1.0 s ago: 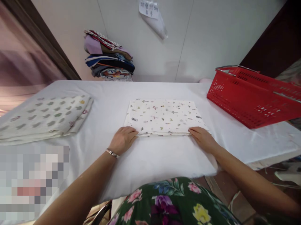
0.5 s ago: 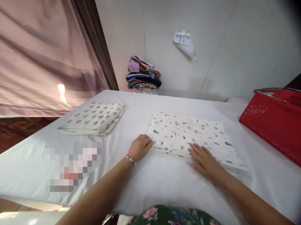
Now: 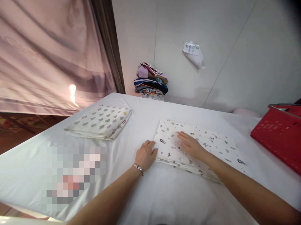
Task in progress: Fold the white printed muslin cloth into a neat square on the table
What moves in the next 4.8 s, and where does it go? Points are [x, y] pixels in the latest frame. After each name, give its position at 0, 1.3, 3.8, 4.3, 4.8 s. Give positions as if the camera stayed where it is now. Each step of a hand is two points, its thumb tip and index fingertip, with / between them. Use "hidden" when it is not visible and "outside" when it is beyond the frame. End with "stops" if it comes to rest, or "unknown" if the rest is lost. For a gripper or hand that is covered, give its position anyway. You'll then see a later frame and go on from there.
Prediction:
white muslin cloth with small colorful prints: [197, 144] [186, 145] [181, 143] [181, 142] [183, 143]
right hand: [180, 142]/[176, 136] [160, 118]/[162, 117] unknown

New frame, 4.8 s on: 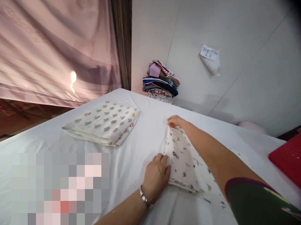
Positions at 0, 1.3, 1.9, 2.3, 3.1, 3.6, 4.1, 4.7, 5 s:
white muslin cloth with small colorful prints: [201, 161] [214, 163] [217, 170] [213, 167] [205, 162] [205, 163] [209, 165] [213, 165] [213, 165]
left hand: [167, 167]/[169, 161] [166, 165]/[168, 158] [168, 163]/[168, 157] [168, 163]/[165, 154] [168, 162]/[164, 155] [168, 162]/[164, 155] [167, 163]/[165, 156] [166, 164]/[166, 158] [167, 164]/[166, 159]
right hand: [170, 122]/[169, 120] [167, 139]/[170, 130] [173, 159]/[173, 145] [191, 165]/[189, 149] [220, 150]/[222, 145] [243, 154]/[246, 154] [239, 152]/[243, 154] [215, 143]/[215, 136] [198, 144]/[197, 137]

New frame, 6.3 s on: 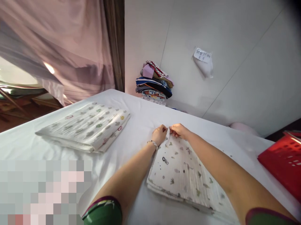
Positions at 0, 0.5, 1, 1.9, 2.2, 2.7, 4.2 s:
left hand: [166, 131]/[167, 130] [168, 132]/[169, 132] [167, 132]/[169, 131] [169, 133]/[169, 136] [167, 133]/[169, 136] [169, 130]/[171, 133] [167, 131]/[169, 130]

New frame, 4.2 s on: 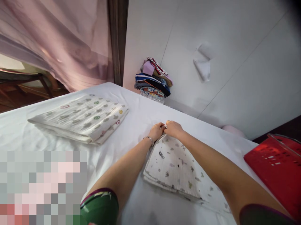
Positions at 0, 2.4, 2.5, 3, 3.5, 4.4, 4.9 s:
white muslin cloth with small colorful prints: [194, 164] [193, 165] [193, 163] [193, 162] [193, 159] [206, 169] [207, 169]
left hand: [164, 127]/[166, 127] [164, 124]/[161, 122] [163, 124]/[160, 124] [163, 124]/[160, 127] [159, 125]/[156, 123] [151, 166]/[148, 169] [150, 172]/[146, 177]

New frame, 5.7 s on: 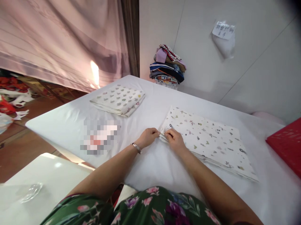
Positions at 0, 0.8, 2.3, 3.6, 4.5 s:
left hand: [160, 133]/[159, 137] [162, 134]/[159, 136] [163, 135]/[161, 130] stops
right hand: [167, 134]/[165, 137] [169, 132]/[169, 134] [166, 135]/[166, 138] [185, 145]/[181, 145] [235, 156]/[231, 151]

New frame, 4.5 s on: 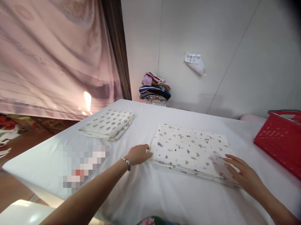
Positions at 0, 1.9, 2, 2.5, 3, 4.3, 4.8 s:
white muslin cloth with small colorful prints: [192, 148] hidden [192, 150] [192, 150] [186, 150] [187, 149] [192, 148]
right hand: [226, 165]/[222, 160] [213, 165]/[210, 157] [213, 165]/[210, 157] [212, 164]/[210, 156] [211, 160]/[209, 154] [231, 154]/[232, 149] unknown

